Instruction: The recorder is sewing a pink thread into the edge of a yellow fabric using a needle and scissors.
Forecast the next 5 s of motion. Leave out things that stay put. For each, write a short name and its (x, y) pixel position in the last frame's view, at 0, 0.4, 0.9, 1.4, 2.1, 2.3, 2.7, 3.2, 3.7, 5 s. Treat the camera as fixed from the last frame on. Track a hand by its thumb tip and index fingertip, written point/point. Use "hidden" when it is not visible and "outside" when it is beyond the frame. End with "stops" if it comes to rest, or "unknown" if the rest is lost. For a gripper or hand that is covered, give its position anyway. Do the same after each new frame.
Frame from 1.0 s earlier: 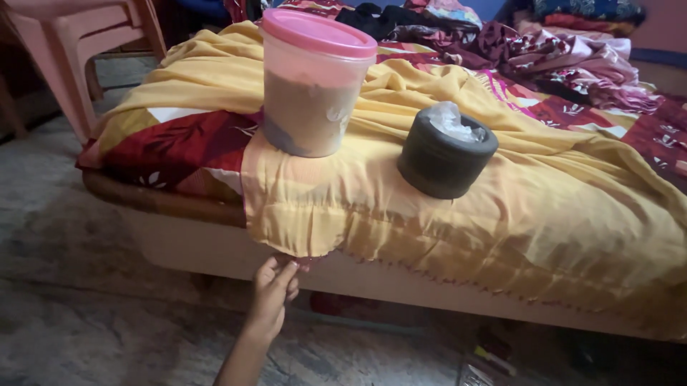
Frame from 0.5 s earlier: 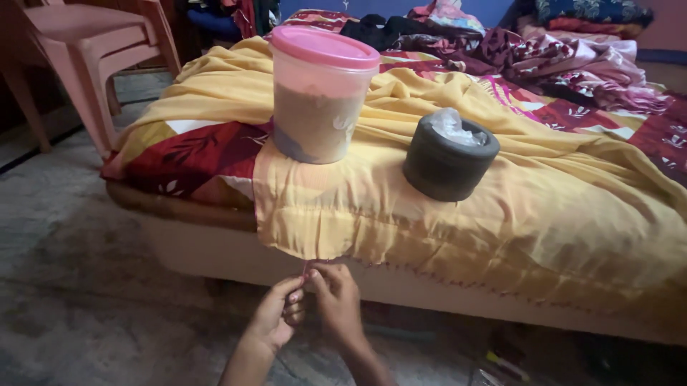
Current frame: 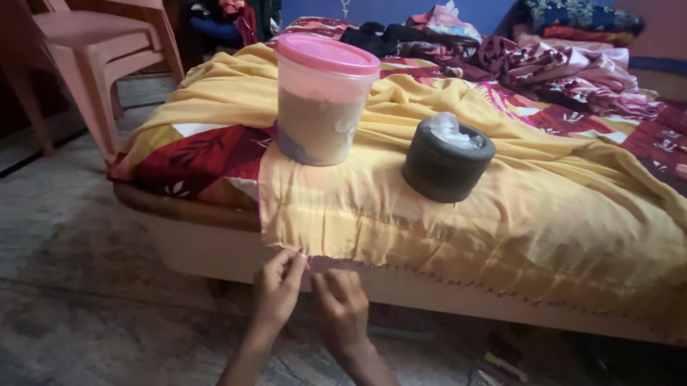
pink thread: (308, 262) (313, 267) (324, 264) (319, 274) (316, 263) (310, 260) (318, 263) (314, 260) (318, 270) (316, 271)
left hand: (301, 256)/(304, 268) (310, 256)/(310, 267) (317, 270)/(318, 262) (308, 261)/(309, 255) (309, 263)/(309, 258) (309, 262)/(308, 256) (313, 266)/(313, 260) (311, 261)/(311, 258) (299, 281)/(299, 283) (309, 271)/(310, 274)
right hand: (317, 287)/(316, 273) (317, 295)/(310, 275) (326, 267)/(323, 267) (329, 320)/(329, 317) (322, 267)/(323, 261) (319, 267)/(319, 259) (327, 263)/(323, 259) (319, 268)/(318, 258) (323, 279)/(321, 277) (326, 275)/(323, 276)

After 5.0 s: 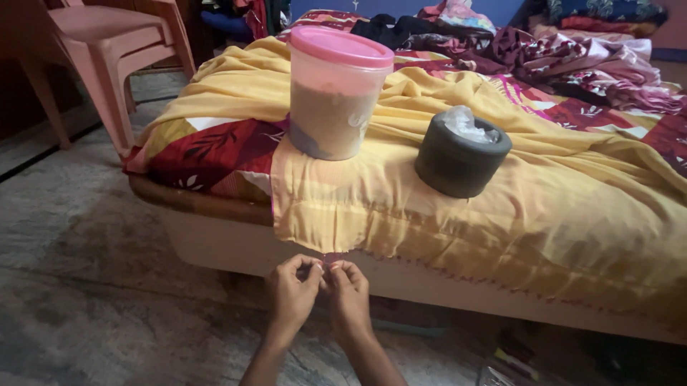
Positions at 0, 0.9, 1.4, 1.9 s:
left hand: (319, 262)/(319, 265) (329, 242)/(327, 259) (328, 258)/(330, 251) (321, 256)/(322, 252)
right hand: (336, 266)/(332, 267) (338, 272)/(333, 262) (342, 254)/(340, 254) (329, 262)/(332, 255)

